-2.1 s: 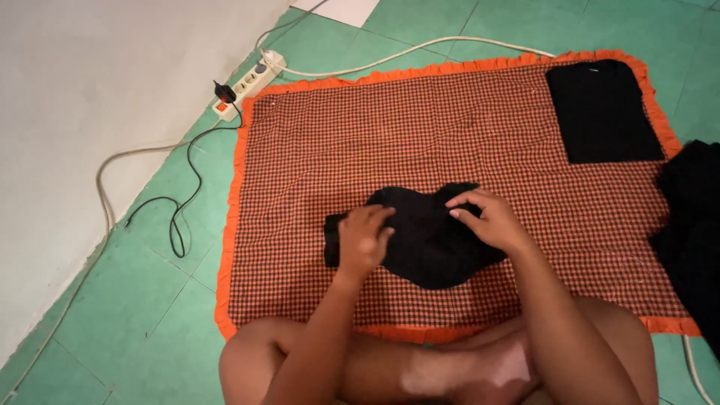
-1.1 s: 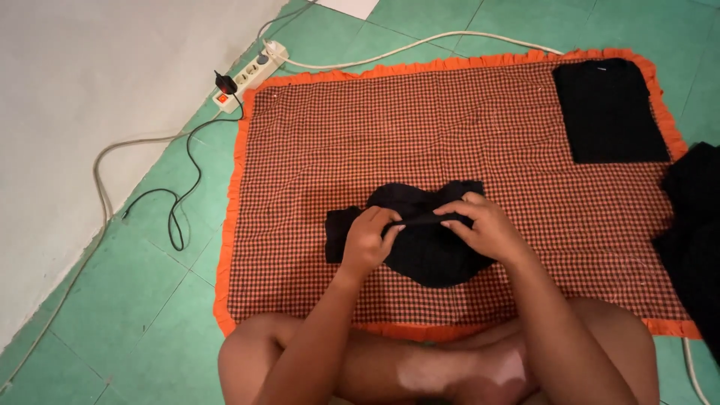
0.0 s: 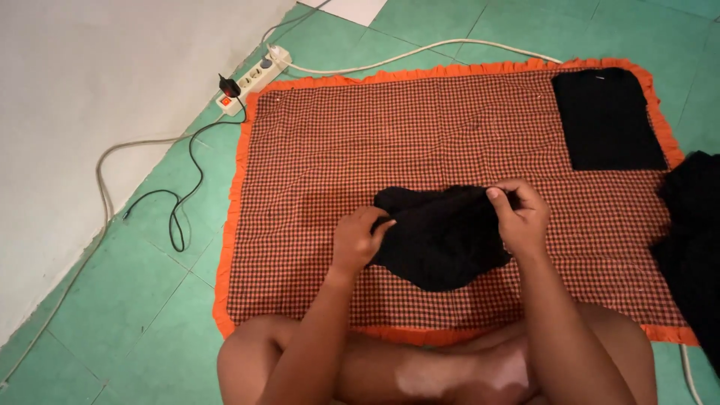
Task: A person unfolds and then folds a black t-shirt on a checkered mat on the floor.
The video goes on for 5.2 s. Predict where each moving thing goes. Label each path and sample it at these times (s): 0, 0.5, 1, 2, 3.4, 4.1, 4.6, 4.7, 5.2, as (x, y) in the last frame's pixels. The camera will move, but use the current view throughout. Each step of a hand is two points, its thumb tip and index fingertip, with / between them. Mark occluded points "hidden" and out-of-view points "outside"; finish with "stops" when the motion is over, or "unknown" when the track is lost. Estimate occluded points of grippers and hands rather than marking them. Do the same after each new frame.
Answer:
black t-shirt: (436, 237) (430, 238) (424, 238) (426, 239) (426, 237) stops
left hand: (394, 222)/(387, 215) (367, 261)/(357, 252) (393, 224)/(390, 206) (414, 236)/(409, 237) (375, 207)/(370, 205) (402, 237)/(390, 219) (417, 241)/(408, 232) (409, 233)/(398, 225) (408, 250)/(409, 232)
right hand: (491, 189)/(492, 188) (465, 214)/(475, 206) (445, 229)/(445, 220) (443, 241)/(444, 235) (476, 212)/(479, 203) (440, 235)/(444, 233) (425, 234)/(424, 233) (429, 231)/(429, 226) (446, 239)/(433, 245)

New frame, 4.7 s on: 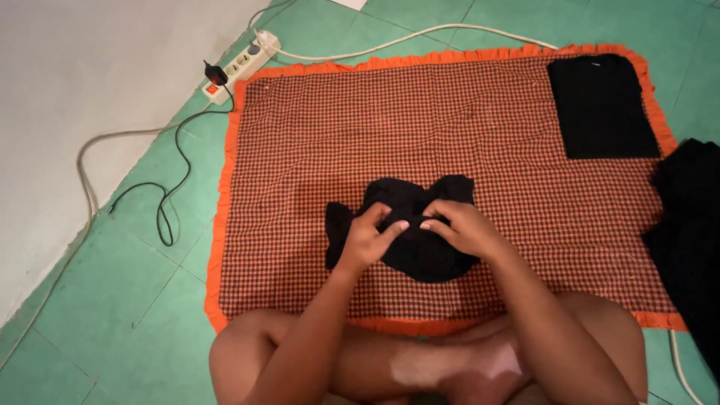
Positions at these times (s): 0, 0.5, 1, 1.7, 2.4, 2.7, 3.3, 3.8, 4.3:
left hand: (404, 225)/(392, 218) (402, 243)/(403, 224) (390, 234)/(394, 224) (389, 249)/(393, 237) (393, 242)/(395, 235) (380, 208)/(384, 200) (379, 211)/(384, 201) (366, 203)/(371, 192) (364, 199)/(368, 191)
right hand: (424, 223)/(424, 218) (441, 231)/(427, 236) (471, 222)/(468, 209) (467, 200)/(465, 195) (465, 205)/(467, 197) (485, 185)/(496, 169) (460, 200)/(465, 186) (486, 174)/(487, 167) (512, 178)/(515, 164)

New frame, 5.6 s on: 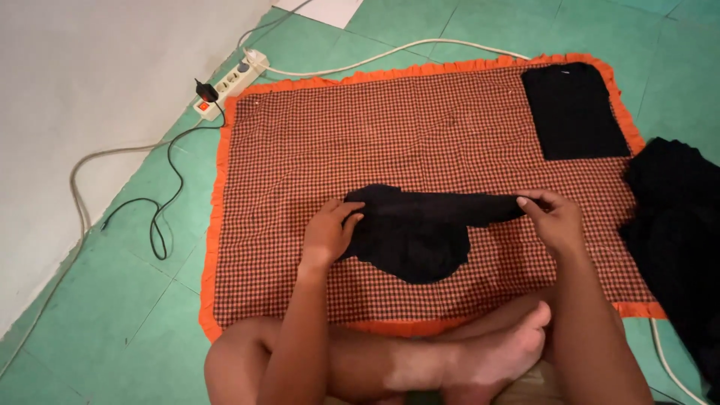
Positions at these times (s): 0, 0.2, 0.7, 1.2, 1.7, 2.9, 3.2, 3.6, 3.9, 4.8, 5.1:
left hand: (362, 216)/(364, 206) (362, 217)/(364, 207) (368, 216)/(363, 208) (368, 214)/(363, 211) (384, 223)/(389, 217) (371, 241)/(358, 211) (353, 238)/(338, 221) (350, 231)/(342, 226) (346, 216)/(341, 212) (384, 237)/(368, 233) (360, 232)/(359, 223)
right hand: (519, 199)/(521, 187) (516, 206)/(517, 191) (520, 202)/(522, 190) (518, 211)/(520, 201) (507, 227)/(511, 210) (431, 204)/(424, 194) (423, 212)/(425, 202) (430, 199)/(432, 189) (439, 185)/(440, 175) (497, 160)/(497, 155) (512, 158)/(513, 152)

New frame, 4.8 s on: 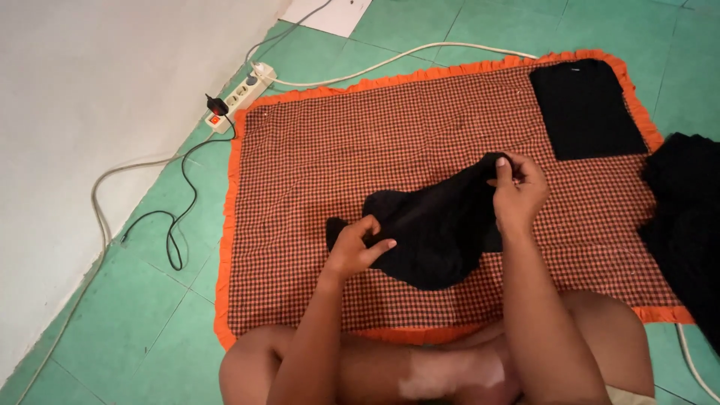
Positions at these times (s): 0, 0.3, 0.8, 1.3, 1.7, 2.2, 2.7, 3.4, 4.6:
black t-shirt: (430, 228) (434, 224) (423, 232) (422, 232) (423, 232) (425, 230) (426, 232) (423, 236) (570, 191)
left hand: (392, 240)/(376, 237) (369, 235)/(367, 226) (364, 253)/(359, 237) (378, 239)/(379, 235) (386, 240)/(387, 238) (381, 232)/(375, 226) (398, 235)/(394, 226) (382, 221)/(375, 217) (579, 234)/(567, 229)
right hand: (504, 159)/(504, 154) (520, 157)/(520, 151) (481, 179)/(483, 174) (484, 179)/(485, 174) (482, 178)/(483, 173) (477, 179)/(479, 179) (464, 185)/(469, 186) (474, 212)/(481, 204) (628, 116)/(614, 100)

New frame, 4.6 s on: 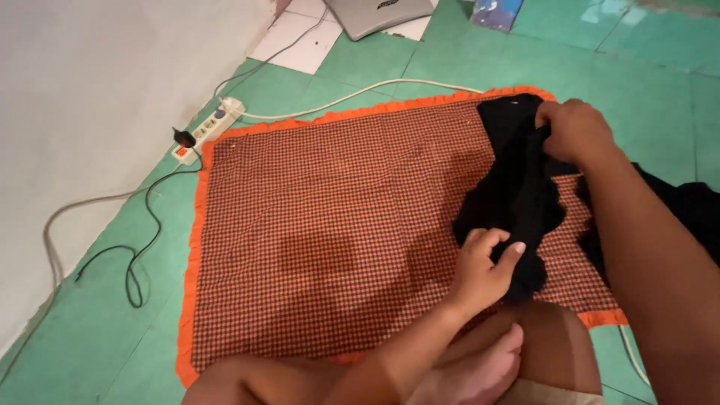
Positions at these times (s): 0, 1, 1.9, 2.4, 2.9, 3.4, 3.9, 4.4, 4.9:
black t-shirt: (512, 208) (462, 200) (346, 217) (317, 219) (322, 204) (329, 206) stops
left hand: (519, 246)/(511, 242) (438, 228)/(434, 230) (296, 260)/(289, 264) (251, 263)/(246, 265) (257, 265)/(244, 266) (249, 255)/(244, 263) (240, 257)/(237, 263) (233, 256)/(236, 267) (252, 256)/(239, 265)
right hand: (554, 142)/(542, 128) (441, 98)/(436, 91) (295, 157)/(294, 154) (260, 175)/(255, 169) (349, 195)/(354, 186) (408, 215)/(422, 211) (470, 196)/(476, 193) (519, 204)/(522, 205) (442, 183)/(454, 178)

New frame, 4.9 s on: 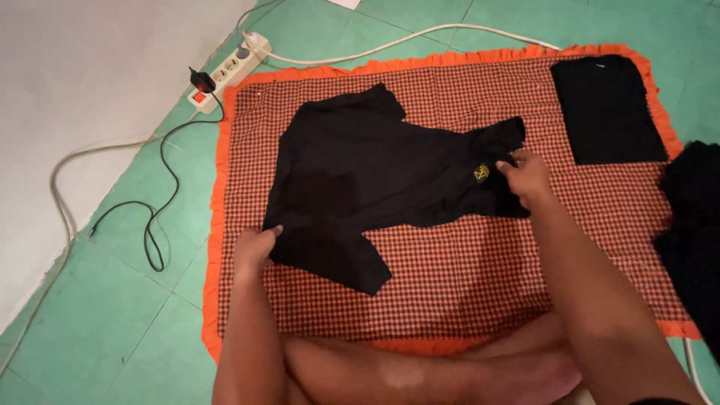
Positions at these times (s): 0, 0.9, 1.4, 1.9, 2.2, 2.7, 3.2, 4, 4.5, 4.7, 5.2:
black t-shirt: (371, 180) (402, 193) (397, 193) (399, 197) (404, 203) (410, 203) (417, 207) (419, 207) (420, 179) (410, 183) (411, 175)
left hand: (283, 228)/(266, 235) (292, 241)/(270, 243) (272, 216)/(258, 236) (283, 237)/(264, 236) (273, 236)/(254, 244) (358, 198)/(360, 178) (417, 141)/(419, 127) (404, 133)/(405, 125) (401, 147)/(394, 120) (332, 199)/(310, 181) (292, 234)/(283, 237)
right hand: (499, 160)/(512, 155) (532, 256)/(543, 253) (562, 262)/(554, 247) (538, 238)/(540, 226) (563, 292)/(552, 289) (530, 176)/(553, 160) (529, 174)/(521, 174) (556, 156)/(554, 148) (524, 167)/(538, 172) (536, 212)/(546, 213) (534, 228)/(537, 228)

